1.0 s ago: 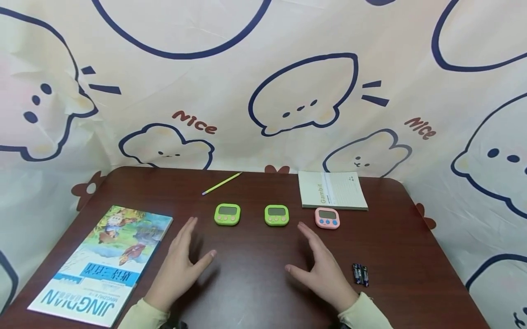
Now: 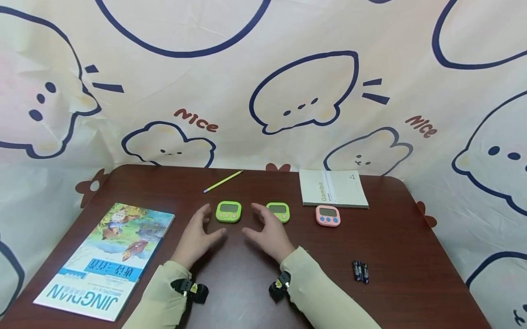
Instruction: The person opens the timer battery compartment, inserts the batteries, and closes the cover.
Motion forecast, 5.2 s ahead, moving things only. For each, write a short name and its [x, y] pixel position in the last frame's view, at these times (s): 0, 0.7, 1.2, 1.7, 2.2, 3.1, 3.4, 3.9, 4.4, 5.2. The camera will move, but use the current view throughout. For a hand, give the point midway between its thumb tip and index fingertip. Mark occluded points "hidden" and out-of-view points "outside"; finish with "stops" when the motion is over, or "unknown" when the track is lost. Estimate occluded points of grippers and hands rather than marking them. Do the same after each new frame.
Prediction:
green digital timer: [229, 212] [228, 211] [230, 214] [247, 222] [275, 234] [283, 244] [284, 249] [282, 243] [283, 242] [291, 253]
green battery cover: hidden hidden hidden hidden hidden hidden hidden hidden [283, 229] [289, 240]
left hand: [211, 217] [217, 212] [219, 215] [236, 224] [263, 235] [269, 242] [269, 247] [265, 248] [268, 243] [281, 256]
right hand: [242, 216] [230, 211] [233, 214] [250, 222] [278, 236] [285, 245] [287, 248] [285, 244] [289, 238] [281, 239]

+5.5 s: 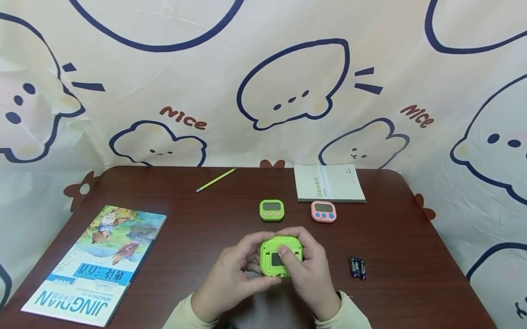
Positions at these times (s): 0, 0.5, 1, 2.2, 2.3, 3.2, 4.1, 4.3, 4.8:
green digital timer: [281, 256] [281, 257] [271, 250] [259, 244] stops
green battery cover: [281, 241] [283, 240] [284, 229] [290, 262] [289, 266] [288, 271] stops
left hand: [272, 259] [273, 259] [262, 251] [249, 245] stops
right hand: [272, 241] [273, 240] [287, 228] [296, 258] [294, 260] [290, 268] [338, 266] [352, 264] [365, 267]

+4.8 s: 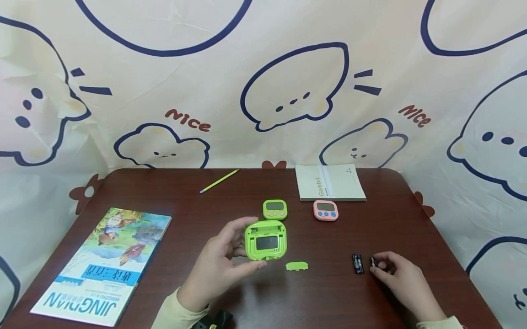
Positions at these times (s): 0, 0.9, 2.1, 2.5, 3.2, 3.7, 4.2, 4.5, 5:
green digital timer: [266, 240] [271, 245] [271, 244] [270, 243] [268, 242] [269, 241] [275, 247] [275, 246] [269, 240]
black AAA battery: [373, 264] [359, 246] [274, 234] [273, 232] [269, 232] [269, 231] [274, 237] [275, 235] [269, 229]
left hand: [257, 242] [262, 246] [263, 245] [262, 244] [261, 243] [263, 242] [266, 249] [267, 248] [260, 241]
right hand: [368, 263] [349, 247] [280, 238] [282, 239] [278, 238] [279, 234] [280, 233] [281, 230] [294, 238]

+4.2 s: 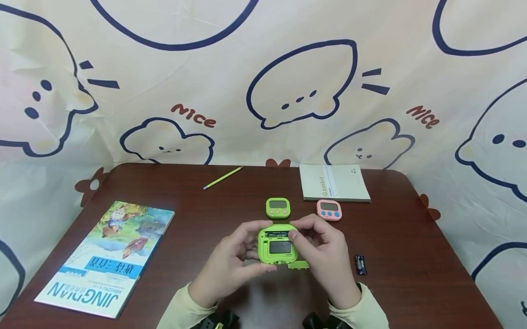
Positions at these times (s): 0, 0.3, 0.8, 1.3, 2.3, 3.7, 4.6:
green digital timer: [278, 245] [278, 243] [272, 238] [271, 237] [273, 239] [275, 243] [273, 238]
green battery cover: [299, 265] [299, 265] [299, 265] [296, 264] [297, 240] [272, 226] [272, 221]
left hand: [269, 246] [270, 245] [263, 238] [262, 239] [263, 240] [266, 243] [264, 238]
right hand: [284, 231] [284, 228] [298, 236] [294, 259] [295, 241] [276, 225] [273, 241]

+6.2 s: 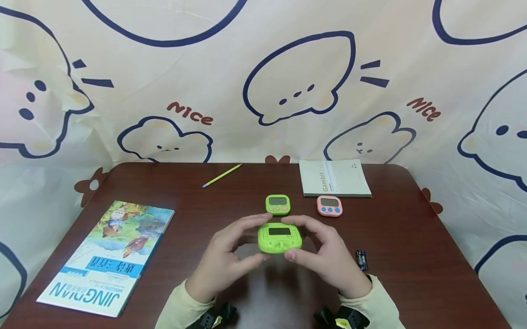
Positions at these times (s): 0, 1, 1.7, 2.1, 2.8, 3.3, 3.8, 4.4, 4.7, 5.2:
green digital timer: [279, 238] [271, 237] [268, 239] [272, 239] [259, 228] [244, 215] [235, 208] stops
left hand: [264, 237] [258, 235] [257, 231] [262, 237] [250, 227] [233, 215] [225, 208] stops
right hand: [278, 236] [272, 237] [268, 239] [271, 239] [261, 227] [244, 215] [236, 208] stops

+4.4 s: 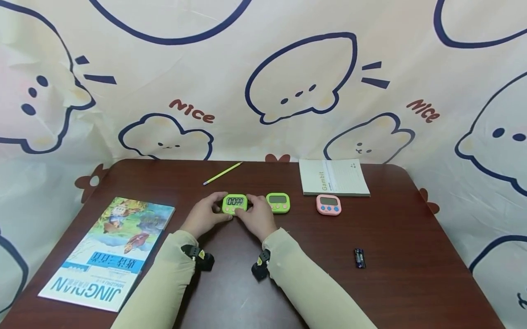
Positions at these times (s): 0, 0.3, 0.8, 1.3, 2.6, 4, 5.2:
left hand: [224, 205] [224, 205] [224, 206] [223, 204] [267, 207] [268, 199] [265, 214]
right hand: [236, 202] [239, 200] [238, 202] [243, 209] [279, 201] [283, 200] [283, 215]

